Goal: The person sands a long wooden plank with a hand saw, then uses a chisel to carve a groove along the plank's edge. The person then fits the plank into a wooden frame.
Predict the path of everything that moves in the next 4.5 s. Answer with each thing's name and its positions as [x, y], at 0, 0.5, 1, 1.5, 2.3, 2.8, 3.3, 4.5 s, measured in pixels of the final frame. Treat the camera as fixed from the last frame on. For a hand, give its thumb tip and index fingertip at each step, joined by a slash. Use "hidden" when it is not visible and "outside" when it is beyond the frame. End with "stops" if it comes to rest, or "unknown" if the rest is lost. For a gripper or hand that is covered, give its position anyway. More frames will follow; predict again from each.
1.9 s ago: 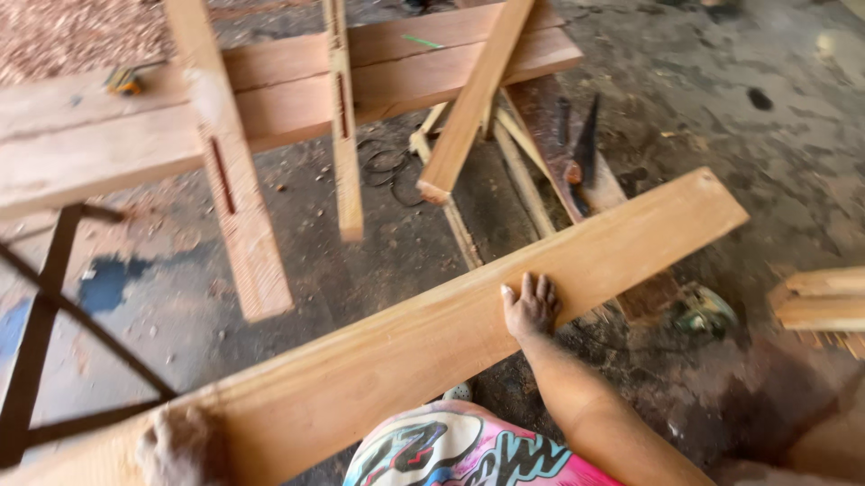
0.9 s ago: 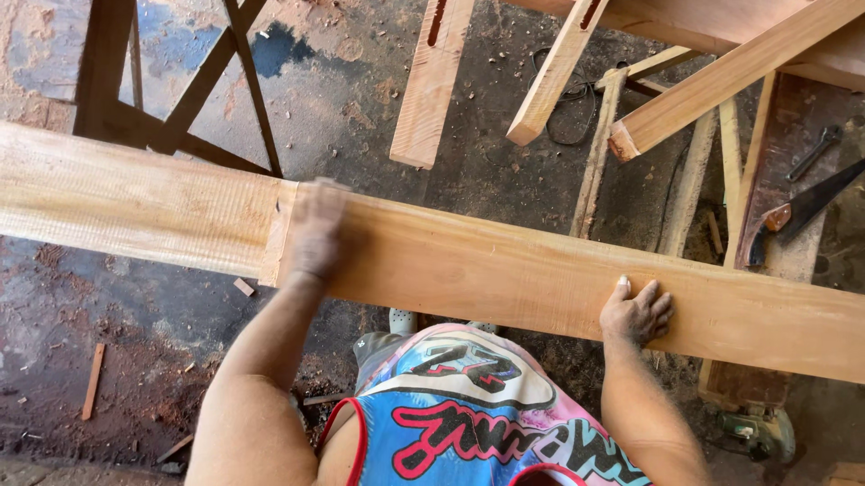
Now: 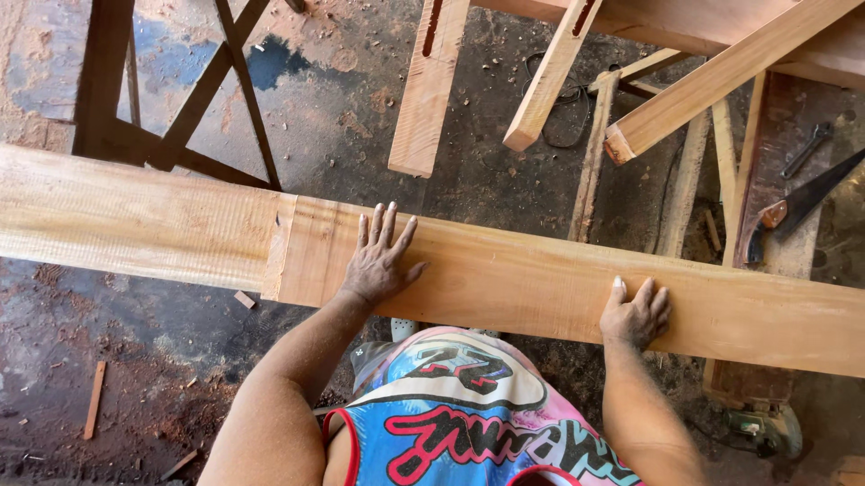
left hand: [424, 266]/[412, 217] [423, 263]/[413, 221] [423, 262]/[413, 222] [420, 255]/[409, 218] [411, 256]/[375, 227] [402, 253]/[374, 229] stops
right hand: [618, 281]/[656, 278] [620, 282]/[656, 279] [624, 285]/[654, 280] [624, 282]/[654, 278] outside outside outside outside

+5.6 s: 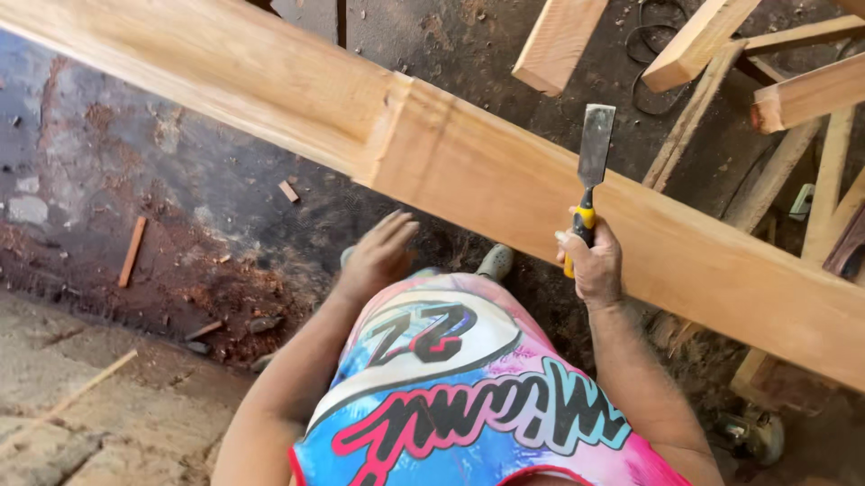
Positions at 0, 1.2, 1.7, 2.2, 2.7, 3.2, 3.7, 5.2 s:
long wooden plank with tenon end: [649, 250] [649, 250] [649, 250] [649, 250] [649, 250] [649, 250] [420, 209] [412, 196]
chisel with yellow and black handle: [588, 192] [318, 239] [325, 245] [318, 233] [301, 222] [295, 203] [296, 205] [348, 177]
left hand: [405, 253]/[407, 221] [203, 22]/outside [213, 23]/outside [218, 24]/outside [217, 29]/outside [217, 36]/outside [431, 199]/[445, 191] [443, 218]/[484, 214]
right hand: [561, 237]/[568, 216] [295, 275]/[324, 260] [295, 278]/[325, 268] [285, 266]/[315, 258] [261, 248]/[293, 246] [249, 217]/[281, 224] [251, 219]/[281, 225] [319, 213]/[345, 208]

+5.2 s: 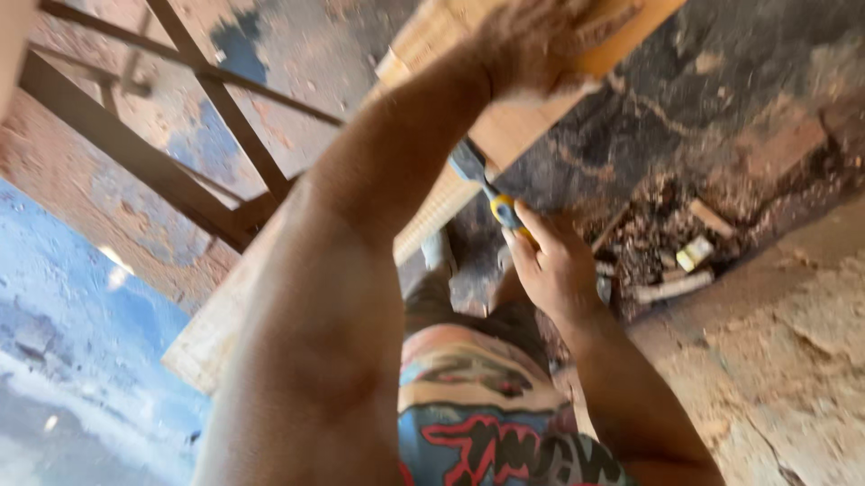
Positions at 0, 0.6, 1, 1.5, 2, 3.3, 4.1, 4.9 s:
long wooden plank with tenon end: [541, 111] [522, 22] [522, 22] [522, 22] [522, 22] outside outside outside
chisel with yellow and black handle: [489, 189] [465, 176] [477, 180] [469, 178] [487, 188] [496, 208] [487, 186] [464, 174]
left hand: [601, 78]/[632, 1] [325, 199]/[293, 165] [338, 208]/[312, 172] [334, 209]/[315, 177] [331, 210]/[305, 185] [480, 161]/[500, 175] stops
right hand: [517, 242]/[525, 210] [505, 236]/[504, 215] [512, 231]/[511, 213] [492, 208]/[490, 190] [527, 233]/[511, 225] [524, 263]/[529, 227] [520, 247]/[524, 212] [480, 231]/[495, 183]

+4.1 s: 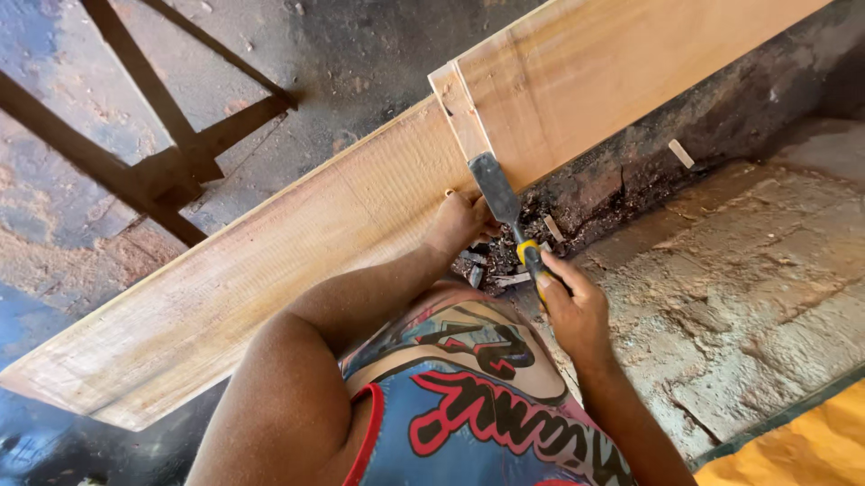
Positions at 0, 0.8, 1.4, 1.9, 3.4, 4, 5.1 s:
long wooden plank with tenon end: [629, 65] [643, 60] [639, 46] [639, 52] [658, 27] [656, 23] [653, 36]
chisel with yellow and black handle: [516, 229] [513, 222] [510, 213] [502, 196] [495, 183] [491, 170] [484, 155]
right hand: [544, 284]/[545, 256] [527, 272]/[536, 234] [536, 267]/[539, 238] [525, 254]/[529, 228] [518, 236]/[522, 211] [516, 229]/[521, 202] [519, 224]/[523, 199]

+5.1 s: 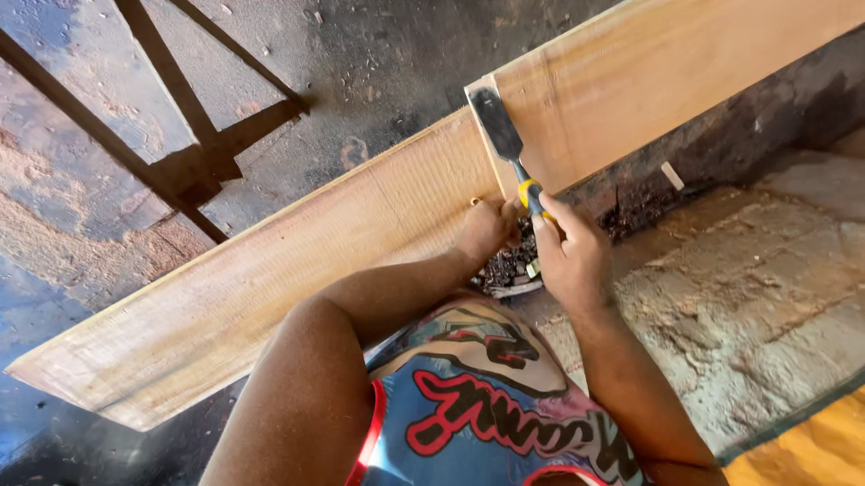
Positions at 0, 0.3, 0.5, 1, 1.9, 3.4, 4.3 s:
long wooden plank with tenon end: [662, 65] [663, 51] [674, 45] [706, 27] [706, 27] [785, 117] [678, 181]
chisel with yellow and black handle: [516, 165] [509, 137] [521, 172] [668, 192] [619, 340] [612, 322] [618, 317]
left hand: [518, 205]/[519, 226] [519, 197]/[516, 217] [517, 199]/[517, 216] [474, 247]/[476, 250] [542, 315]/[540, 302] [559, 237]/[562, 222] [499, 306]/[502, 297]
right hand: [547, 231]/[552, 208] [537, 200]/[541, 176] [543, 223]/[548, 197] [636, 260]/[633, 219] [602, 342]/[598, 349] [608, 330]/[599, 329] [641, 364]/[644, 331]

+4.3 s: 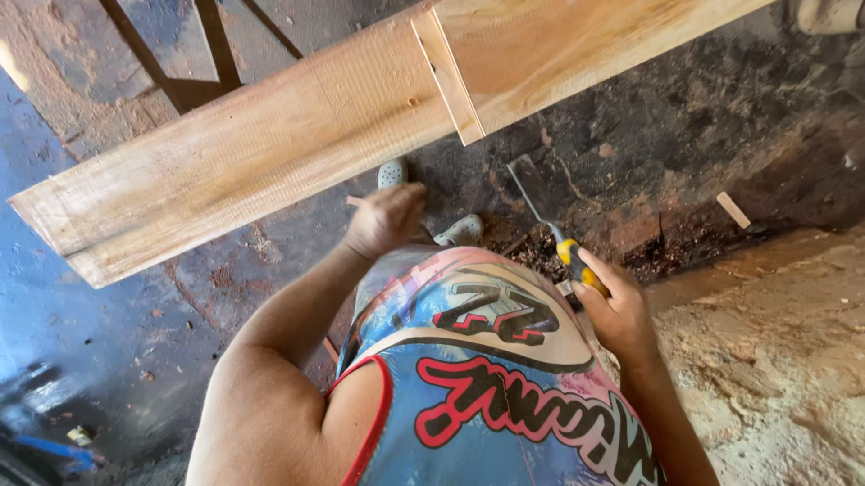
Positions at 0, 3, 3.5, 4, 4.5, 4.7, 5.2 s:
long wooden plank with tenon end: [595, 38] hidden [565, 91] [536, 101] [563, 84] [563, 82] [568, 89]
chisel with yellow and black handle: [551, 227] [468, 132] [491, 186] [488, 160] [486, 160] [466, 129] [480, 172]
right hand: [577, 286]/[585, 249] [486, 187]/[489, 156] [498, 238]/[507, 209] [501, 222]/[507, 195] [492, 202]/[501, 174] [479, 192]/[487, 165] [484, 216]/[495, 189]

